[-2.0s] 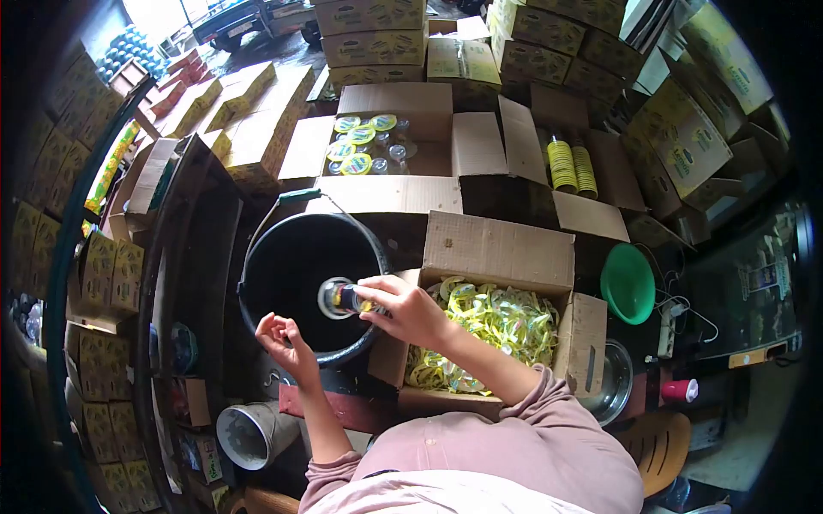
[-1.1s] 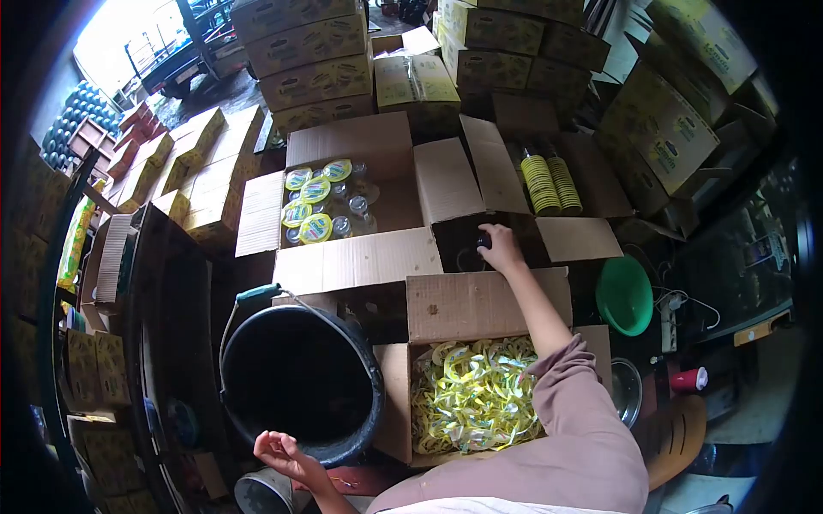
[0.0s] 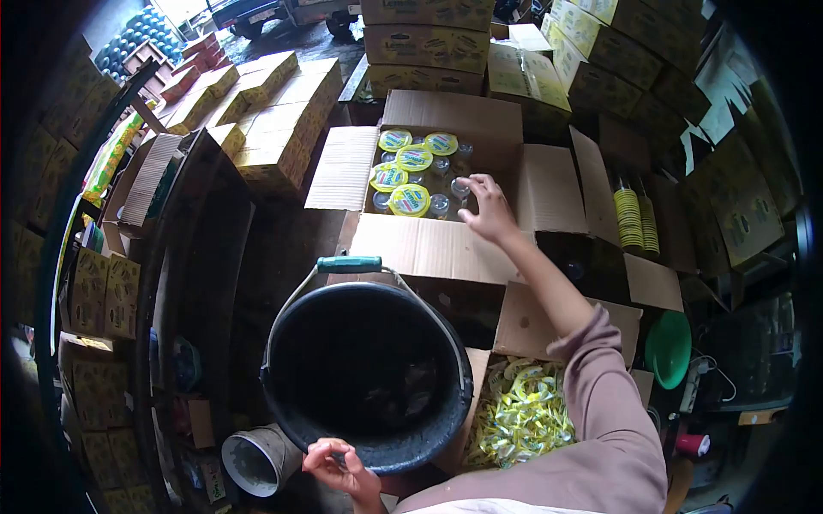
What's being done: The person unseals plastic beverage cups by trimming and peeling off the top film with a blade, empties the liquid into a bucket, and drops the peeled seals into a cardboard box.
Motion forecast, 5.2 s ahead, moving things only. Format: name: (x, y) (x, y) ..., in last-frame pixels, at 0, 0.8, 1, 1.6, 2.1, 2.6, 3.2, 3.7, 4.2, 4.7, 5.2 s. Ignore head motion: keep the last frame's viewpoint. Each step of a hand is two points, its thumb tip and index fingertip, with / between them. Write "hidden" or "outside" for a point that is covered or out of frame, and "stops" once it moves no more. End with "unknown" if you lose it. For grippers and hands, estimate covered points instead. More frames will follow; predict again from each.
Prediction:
plastic lemon drink cup with yellow seal: (440, 207) (440, 207) (439, 205) (476, 186) (618, 433) outside outside outside outside outside (366, 439)
flat metal blade: (629, 438) (629, 438) (629, 438) (629, 438) (629, 438) (629, 438) (629, 438) (628, 439) (622, 416) (627, 416) (526, 420)
left hand: (348, 451)/(329, 451) (351, 448)/(333, 446) (354, 446)/(335, 445) (353, 446)/(337, 445) (434, 496)/(400, 485) outside/(520, 512) outside unknown
right hand: (463, 212)/(460, 182) (448, 205)/(431, 183) (442, 218)/(435, 202) (487, 180)/(484, 154) (613, 454)/(658, 437) outside (625, 471)/(636, 458) (633, 454)/(634, 454) (618, 422)/(616, 423) (621, 428)/(627, 425) (530, 459)/(541, 448)

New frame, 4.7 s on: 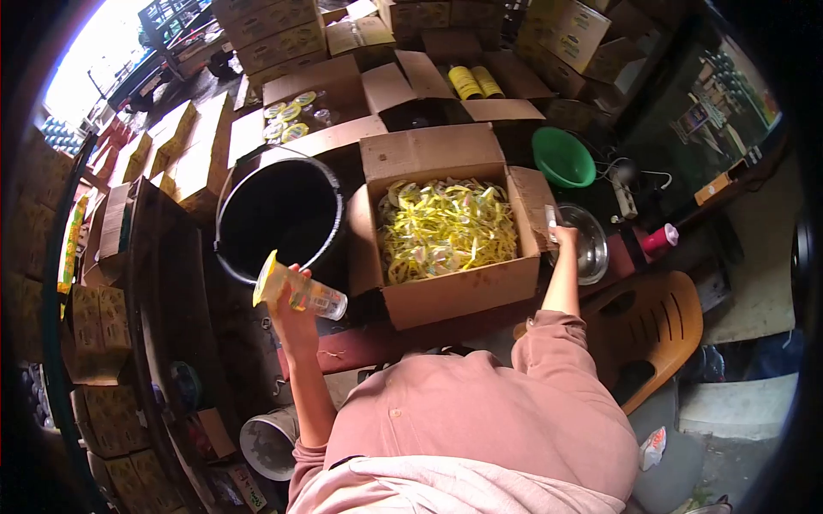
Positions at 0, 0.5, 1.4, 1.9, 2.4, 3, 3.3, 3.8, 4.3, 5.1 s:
plastic lemon drink cup with yellow seal: (301, 292) (273, 218) (277, 224) (279, 223) (277, 213) (275, 216) (276, 217) (277, 217) (281, 218) (290, 227)
flat metal blade: (552, 221) (364, 166) (270, 213) (289, 221) (300, 181) (269, 207) (270, 209) (274, 212) (280, 215) (338, 241)
left hand: (283, 284)/(284, 267) (293, 225)/(274, 207) (296, 236)/(285, 214) (298, 233)/(281, 210) (291, 224)/(270, 205) (293, 222)/(263, 207) (292, 224)/(263, 206) (292, 224)/(263, 206) (295, 225)/(265, 206) (297, 240)/(282, 212)
right hand: (549, 228)/(558, 229) (377, 180)/(373, 163) (290, 223)/(276, 216) (319, 230)/(299, 223) (320, 188)/(308, 182) (280, 218)/(275, 209) (281, 222)/(276, 215) (288, 227)/(281, 221) (294, 226)/(284, 220) (352, 253)/(345, 240)

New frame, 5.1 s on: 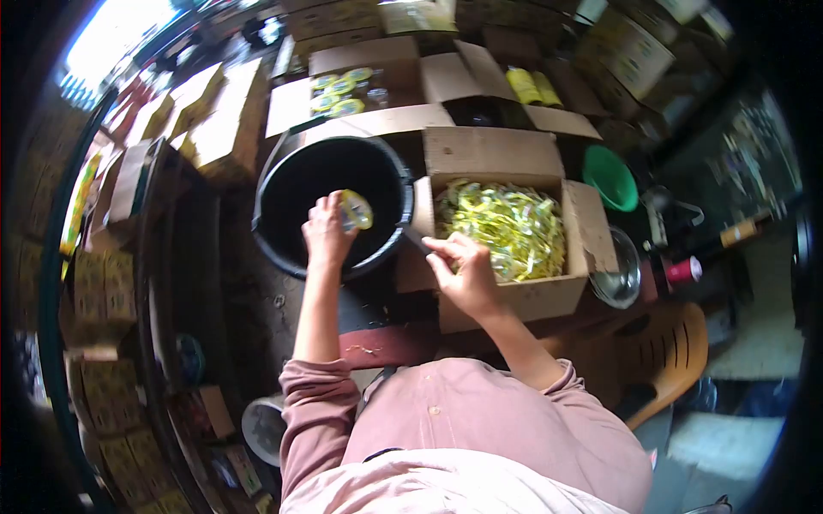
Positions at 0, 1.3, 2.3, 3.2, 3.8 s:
plastic lemon drink cup with yellow seal: (347, 213) (290, 201) (316, 246) (354, 233) (484, 206)
flat metal blade: (417, 240) (496, 307) (530, 279) (614, 262) (589, 206)
left hand: (353, 229)/(340, 196) (299, 202)/(306, 172) (323, 262)/(308, 236) (367, 244)/(339, 229) (506, 210)/(476, 177)
right hand: (434, 256)/(428, 242) (505, 327)/(505, 314) (533, 301)/(538, 283) (611, 279)/(614, 270) (587, 222)/(591, 213)

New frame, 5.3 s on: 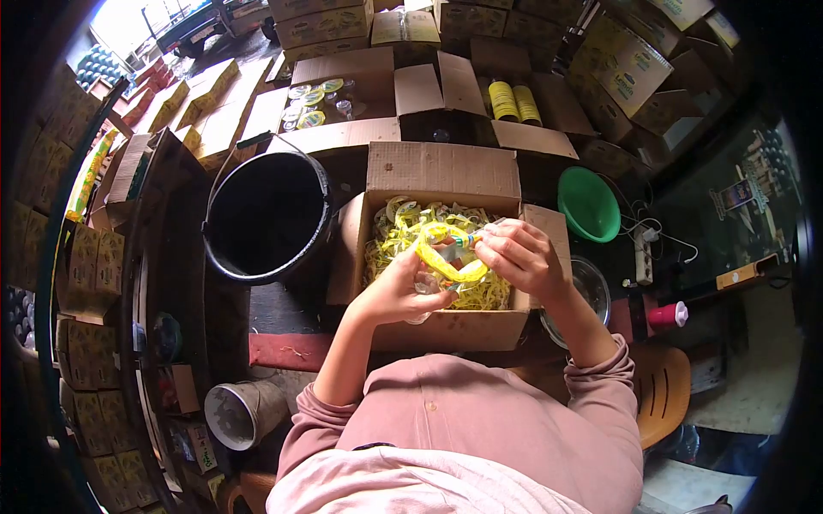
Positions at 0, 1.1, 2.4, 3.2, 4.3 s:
plastic lemon drink cup with yellow seal: (436, 270) (439, 257) (455, 249) (448, 286) (449, 293)
flat metal blade: (495, 227) (488, 226) (496, 211) (489, 221) (472, 206)
left hand: (453, 298)/(450, 240) (453, 285)/(443, 227) (467, 273)/(454, 224) (455, 311)/(471, 295) (411, 297)/(471, 302)
right hand: (487, 258)/(480, 247) (487, 249)/(482, 239) (488, 236)/(479, 219) (480, 255)/(476, 240) (469, 241)/(474, 228)

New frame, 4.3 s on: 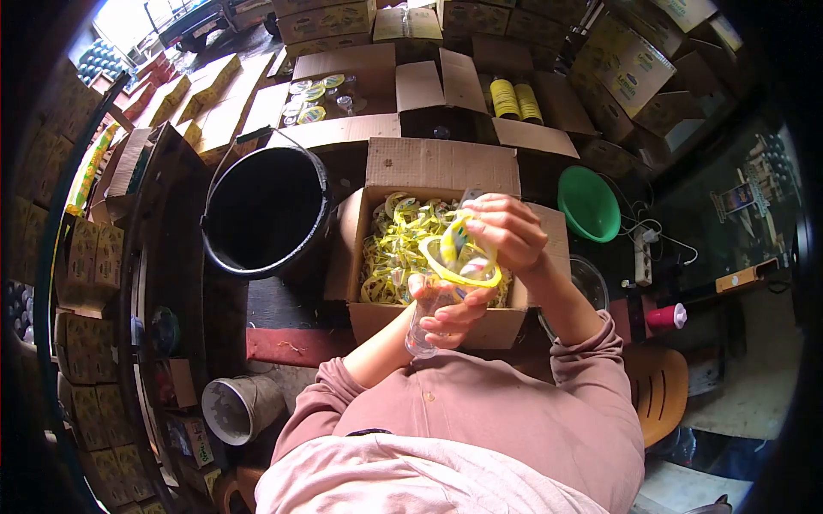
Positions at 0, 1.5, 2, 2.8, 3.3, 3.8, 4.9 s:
plastic lemon drink cup with yellow seal: (445, 289) (419, 244) (428, 246) (429, 249) (440, 265) (428, 254) (440, 251)
flat metal blade: (469, 202) (476, 228) (470, 224) (471, 221) (472, 230) (475, 234) (478, 234)
left hand: (407, 293)/(467, 299) (446, 271)/(416, 209) (452, 273)/(422, 215) (455, 278)/(434, 218) (457, 293)/(449, 236) (442, 290)/(426, 228) (452, 284)/(433, 219)
right hand: (466, 237)/(472, 224) (472, 250)/(480, 239) (470, 243)/(473, 231) (472, 243)/(475, 227) (476, 253)/(478, 238) (474, 254)/(480, 242) (483, 255)/(484, 245)

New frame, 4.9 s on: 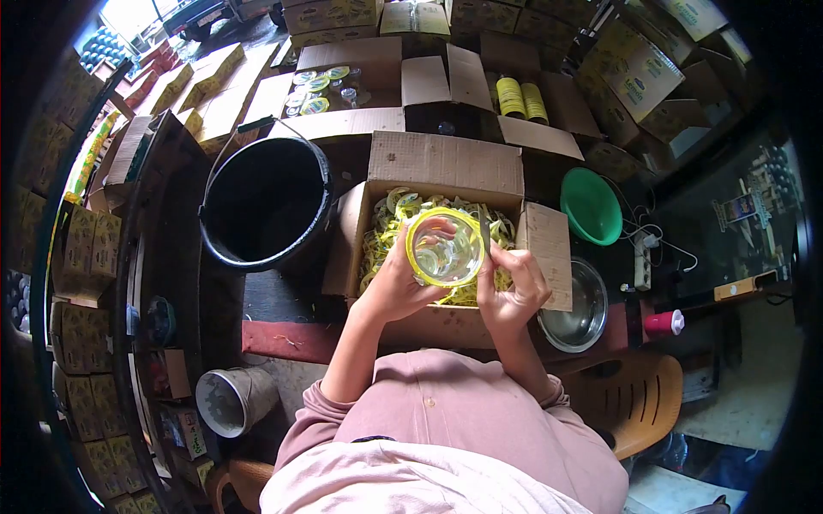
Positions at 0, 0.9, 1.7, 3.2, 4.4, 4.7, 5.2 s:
plastic lemon drink cup with yellow seal: (445, 249) (439, 245) (442, 241) (446, 250) (453, 268) (443, 253) (450, 262)
left hand: (455, 283)/(439, 217) (464, 278)/(439, 215) (464, 274)/(449, 214) (470, 287)/(449, 217) (458, 306)/(460, 241) (471, 291)/(448, 220) (463, 296)/(442, 222)
right hand: (488, 255)/(490, 245) (484, 254)/(490, 243) (485, 258)/(494, 251) (486, 271)/(494, 263) (495, 259)/(497, 250) stops

